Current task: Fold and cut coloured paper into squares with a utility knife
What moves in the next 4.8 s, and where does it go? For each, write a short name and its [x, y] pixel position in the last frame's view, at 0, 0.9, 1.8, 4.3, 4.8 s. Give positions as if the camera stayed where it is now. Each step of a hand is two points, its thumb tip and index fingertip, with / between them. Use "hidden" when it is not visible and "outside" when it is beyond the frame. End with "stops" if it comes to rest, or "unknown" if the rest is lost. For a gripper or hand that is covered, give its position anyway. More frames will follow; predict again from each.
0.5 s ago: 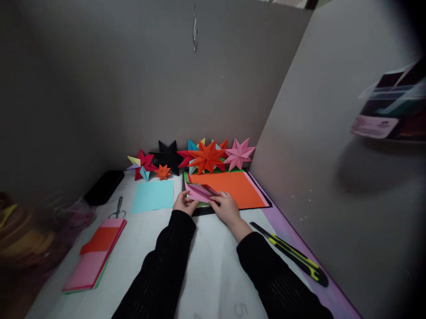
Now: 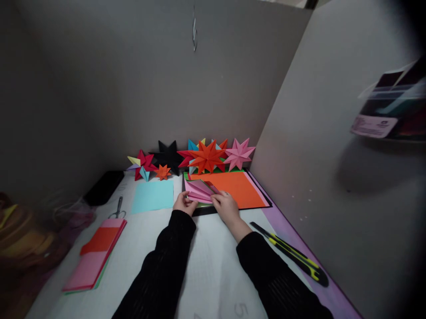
pink paper sheet: hidden [199, 196] [199, 194] hidden [199, 240]
right hand: [214, 198]/[210, 198] [210, 201]/[208, 199] [214, 198]/[211, 198] [210, 267]/[211, 229] [269, 213]/[257, 212]

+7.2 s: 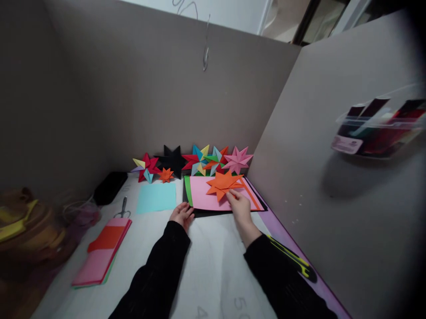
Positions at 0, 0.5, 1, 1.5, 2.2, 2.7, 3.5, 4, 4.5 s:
left hand: [189, 215]/[185, 203] [190, 213]/[186, 203] [193, 212]/[187, 203] [191, 214]/[185, 201] [197, 216]/[192, 201] [197, 208]/[193, 203] [200, 202]/[197, 199] [199, 201]/[196, 200] [196, 197]/[194, 197]

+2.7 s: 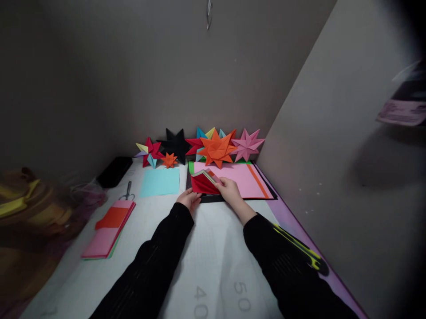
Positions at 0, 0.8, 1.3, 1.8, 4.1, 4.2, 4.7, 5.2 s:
lavender paper sheet: hidden [202, 186] [201, 187] hidden [168, 214] [203, 193] [229, 182] [232, 180]
large orange origami star: [218, 149] [218, 149] [218, 149] [218, 149] [218, 149] [218, 149] [218, 149] [215, 170]
left hand: [199, 194]/[196, 188] [203, 188]/[201, 185] [203, 187]/[199, 186] [200, 183]/[198, 183] [123, 255]/[126, 237] [173, 219]/[164, 205] [206, 205]/[199, 202] [206, 205]/[201, 205]
right hand: [216, 184]/[217, 187] [217, 183]/[217, 187] [217, 183]/[215, 186] [214, 193]/[208, 184] [242, 219]/[236, 190] [257, 202]/[255, 184] [269, 199]/[265, 190] [224, 196]/[223, 188]

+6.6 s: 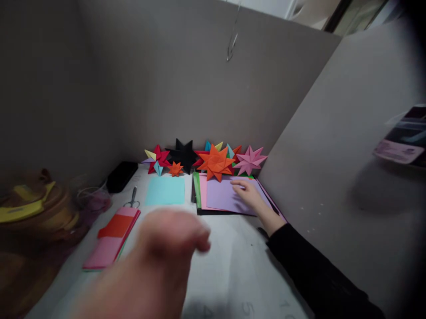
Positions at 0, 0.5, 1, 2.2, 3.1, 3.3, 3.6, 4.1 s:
lavender paper sheet: [230, 194] [230, 194] [230, 194] [238, 192] stops
right hand: [234, 187]/[233, 182] [232, 208]/[227, 202] [234, 207]/[228, 204] [233, 204]/[232, 204] [237, 204]/[230, 197] [237, 205]/[227, 198] [239, 204]/[230, 194] [233, 205]/[226, 200]

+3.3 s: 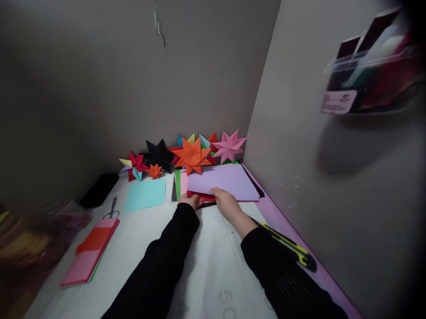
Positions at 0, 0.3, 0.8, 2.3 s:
pink paper sheet: [184, 183] [184, 183] [184, 183] [191, 189]
left hand: [200, 195]/[198, 193] [199, 191]/[197, 193] [193, 199]/[192, 194] [189, 195]/[188, 197]

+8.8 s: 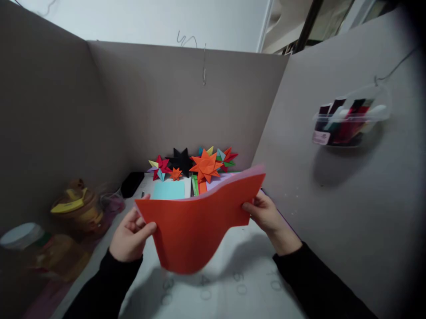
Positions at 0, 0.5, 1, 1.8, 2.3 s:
pink paper sheet: [230, 180] [213, 209] [197, 238] hidden hidden
orange paper sheet: [196, 226] [200, 219] [199, 216] [199, 213] [192, 204]
left hand: [157, 221]/[150, 199] [157, 226]/[158, 221] [162, 240]/[167, 233] [169, 220]/[168, 215] [158, 215]/[165, 206]
right hand: [242, 204]/[238, 194] [241, 208]/[237, 201] [228, 225]/[224, 220] [229, 216]/[227, 207] [218, 216]/[214, 213]

